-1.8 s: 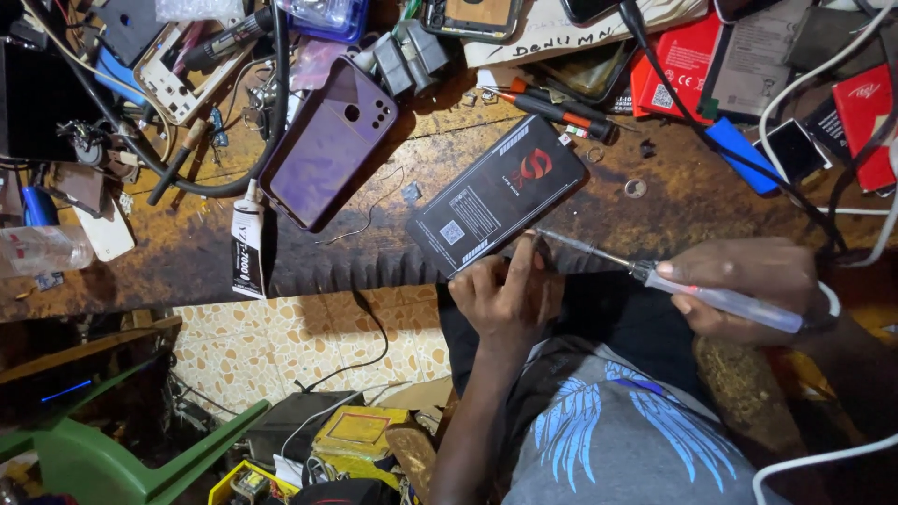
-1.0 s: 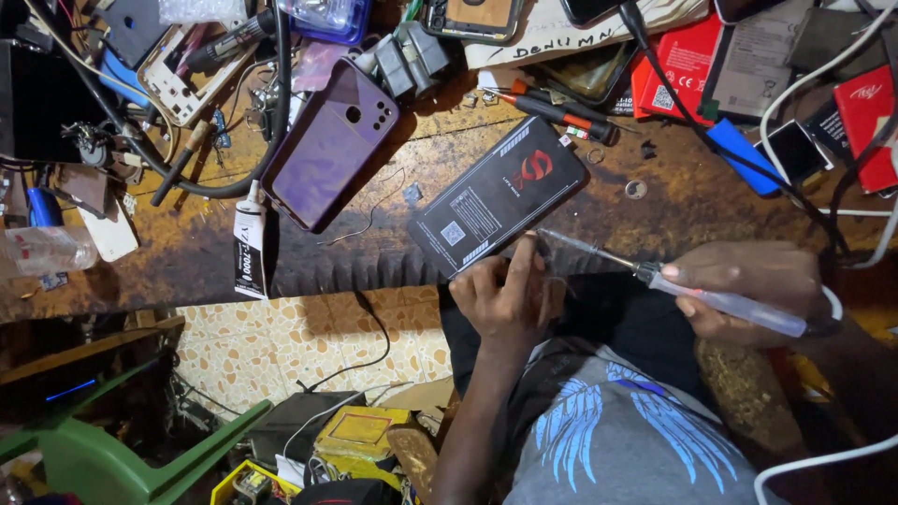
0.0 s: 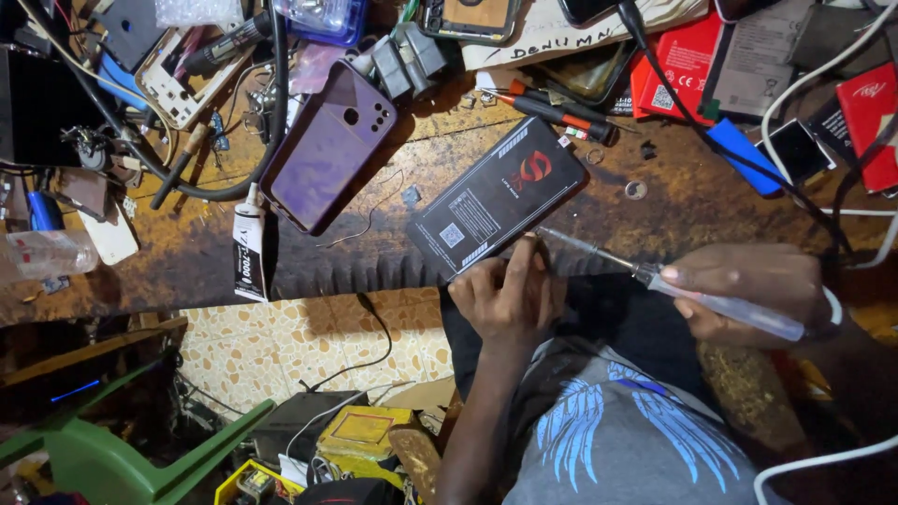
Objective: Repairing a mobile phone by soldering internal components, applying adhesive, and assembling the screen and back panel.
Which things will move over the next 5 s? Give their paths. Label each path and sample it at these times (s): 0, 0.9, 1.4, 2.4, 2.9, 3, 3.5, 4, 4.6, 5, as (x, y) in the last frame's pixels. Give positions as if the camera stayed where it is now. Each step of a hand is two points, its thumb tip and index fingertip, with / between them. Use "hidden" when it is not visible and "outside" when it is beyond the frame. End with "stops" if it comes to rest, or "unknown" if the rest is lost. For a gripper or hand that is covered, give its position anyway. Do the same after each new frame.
black smartphone with red logo screen film: (500, 195) (500, 195) (500, 195) (499, 198) (487, 198) (483, 199) (482, 202) (473, 199) (475, 181) (476, 165)
soldering iron with translucent handle: (669, 285) (666, 280) (687, 275) (563, 192) (535, 194) (531, 197) (510, 156) (512, 153) (511, 119) (510, 94)
left hand: (535, 256)/(533, 240) (532, 256)/(530, 241) (533, 253)/(521, 252) (514, 255)/(506, 255) (492, 255)/(487, 253) (487, 255)/(484, 253) (481, 255)/(482, 256) (466, 243)/(463, 242) (455, 214)/(447, 212) (446, 189)/(434, 184)
right hand: (677, 304)/(666, 277) (673, 299)/(666, 274) (698, 295)/(700, 267) (575, 245)/(567, 237) (556, 227)/(547, 235) (556, 233)/(545, 235) (536, 238)/(516, 197) (534, 216)/(521, 193) (531, 192)/(526, 163) (529, 160)/(515, 141)

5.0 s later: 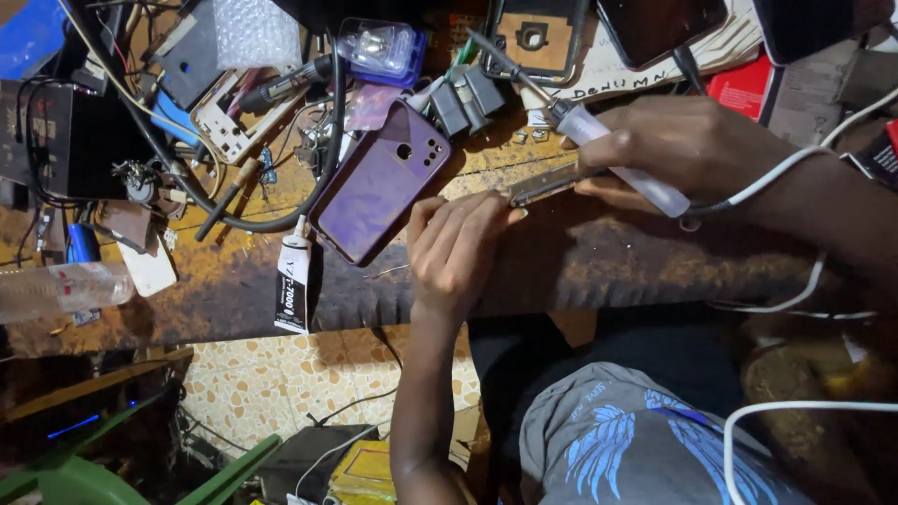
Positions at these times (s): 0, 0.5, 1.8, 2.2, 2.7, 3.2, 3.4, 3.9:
black smartphone with red logo screen film: (533, 189) (518, 191) (534, 179) (533, 181) (518, 172) (529, 170) stops
soldering iron with translucent handle: (575, 121) (541, 150) (623, 123) (620, 136) (593, 136) (597, 134) (614, 134) (725, 251)
left hand: (518, 212)/(504, 207) (510, 200)/(501, 190) (515, 193)/(508, 186) (509, 194)/(507, 183) (506, 187)/(504, 175) (509, 178)/(508, 178) (513, 176)/(509, 176) (516, 166)/(512, 173)
right hand: (592, 184)/(581, 166) (532, 209)/(540, 211) (616, 214)/(617, 175) (620, 221)/(616, 190) (598, 191)/(589, 182) (607, 204)/(591, 181) (613, 203)/(607, 175) (753, 250)/(731, 285)

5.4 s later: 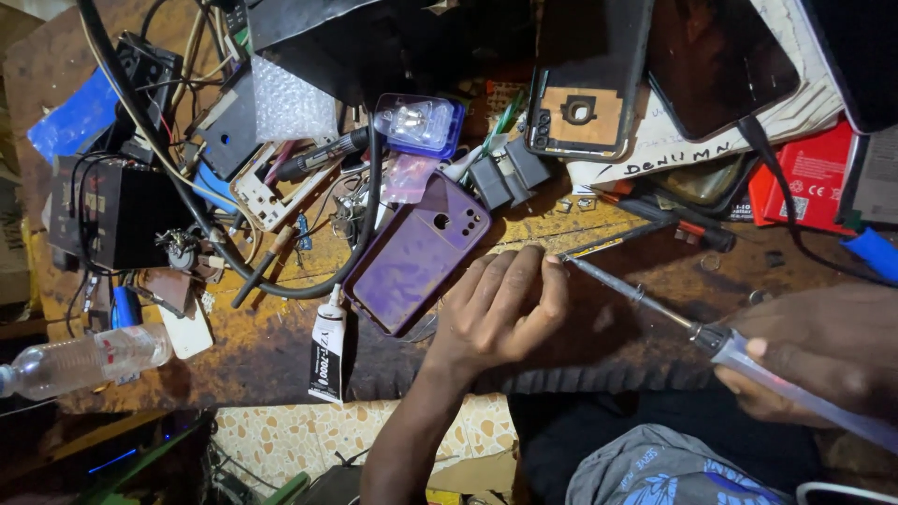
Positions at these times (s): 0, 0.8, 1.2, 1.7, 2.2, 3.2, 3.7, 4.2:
black smartphone with red logo screen film: (572, 254) (576, 259) (573, 258) (576, 258) (575, 258) (582, 251) (588, 270) (620, 258)
soldering iron with translucent handle: (727, 346) (725, 350) (727, 351) (726, 351) (724, 350) (767, 340) outside outside
left hand: (551, 259)/(555, 267) (555, 260)/(558, 270) (556, 260)/(558, 271) (555, 258)/(560, 269) (554, 259)/(560, 269) (565, 256)/(565, 260) (565, 286)/(565, 277) (589, 292)/(574, 267)
right hand: (730, 373)/(733, 370) (734, 406)/(744, 361) (744, 419)/(744, 365) (743, 414)/(740, 361) (732, 404)/(741, 362) (795, 407)/(770, 381) unknown

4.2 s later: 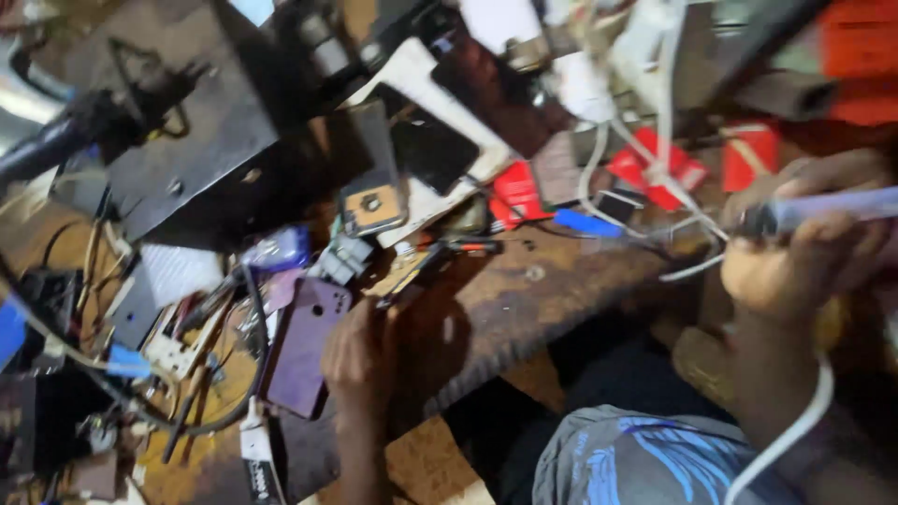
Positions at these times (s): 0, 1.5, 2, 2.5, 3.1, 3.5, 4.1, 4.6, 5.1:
black smartphone with red logo screen film: (400, 285) (385, 294) (425, 296) (467, 330) (484, 338) (481, 339) (477, 359) (524, 351) (523, 405)
left hand: (391, 314)/(371, 300) (387, 311)/(368, 308) (421, 343)/(415, 343) (471, 387)/(476, 384) (489, 399)/(495, 394) (486, 402)/(493, 397) (488, 400)/(496, 397) (533, 396)/(536, 396) (512, 433)/(472, 373)
right hand: (831, 222)/(822, 208) (732, 138)/(741, 129) (465, 305)/(444, 264) (504, 364)/(498, 351) (510, 366)/(514, 364) (514, 366)/(517, 362) (527, 347)/(515, 322) (543, 321)/(532, 309) (522, 360)/(509, 351)

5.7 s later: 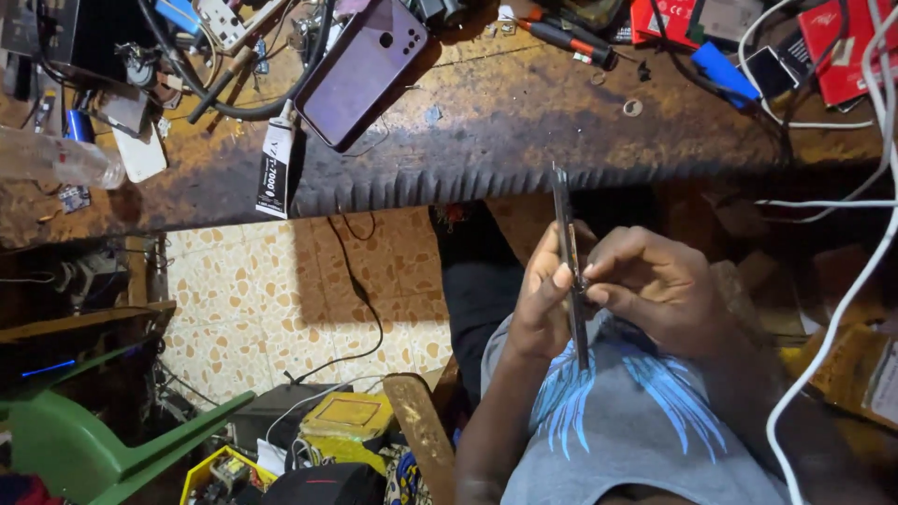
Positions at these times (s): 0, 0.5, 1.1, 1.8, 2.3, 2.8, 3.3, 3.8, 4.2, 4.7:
black smartphone with red logo screen film: (571, 267) (582, 268) (582, 265) (572, 256) (566, 257) (582, 272) (593, 271) stops
left hand: (567, 263)/(591, 232) (578, 266)/(600, 233) (588, 269)/(592, 226) (584, 267)/(568, 228) (596, 274)/(573, 233) (589, 285)/(611, 219) (602, 286)/(614, 220) (603, 295)/(614, 227) (602, 301)/(614, 226) (593, 293)/(611, 231)
right hand: (591, 288)/(591, 271) (604, 286)/(604, 271) (606, 280)/(608, 269) (611, 279)/(613, 262) (611, 283)/(608, 266) (607, 287)/(604, 275) (612, 296)/(619, 283) (626, 303)/(625, 283) (618, 296)/(631, 286) (618, 321)/(626, 282)

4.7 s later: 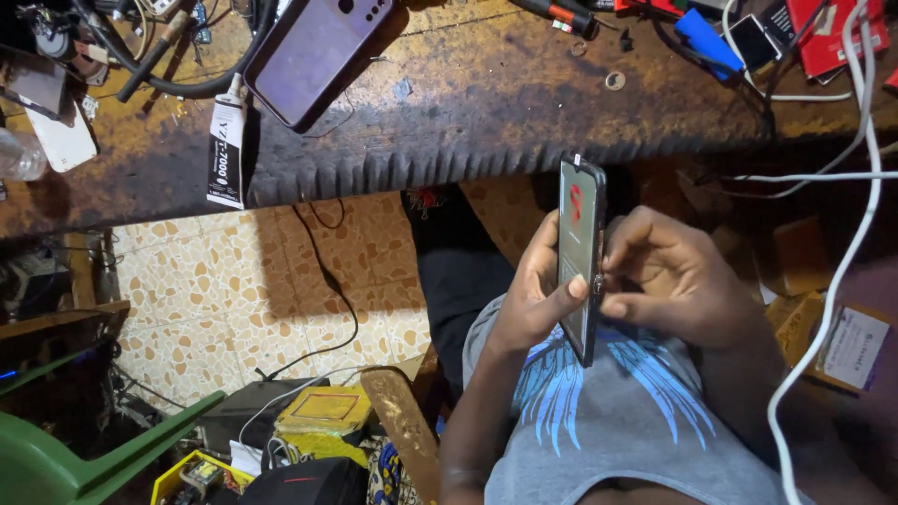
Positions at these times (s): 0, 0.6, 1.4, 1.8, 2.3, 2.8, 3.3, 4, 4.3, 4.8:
black smartphone with red logo screen film: (581, 260) (576, 263) (563, 264) (548, 270) (549, 269) (536, 259) (535, 249) (542, 263) (540, 269) (544, 270)
left hand: (584, 282)/(596, 214) (588, 283)/(591, 224) (572, 286)/(579, 207) (553, 289)/(559, 208) (568, 294)/(557, 215) (574, 267)/(510, 207) (568, 260)/(522, 207) (546, 266)/(553, 204) (546, 275)/(556, 202) (545, 274)/(557, 205)
right hand: (608, 310)/(615, 268) (606, 302)/(608, 282) (596, 295)/(596, 284) (575, 290)/(578, 292) (587, 285)/(589, 264) (548, 181)/(532, 173) (597, 179)/(588, 160) (559, 273)/(564, 263) (566, 279)/(566, 277) (575, 277)/(567, 261)

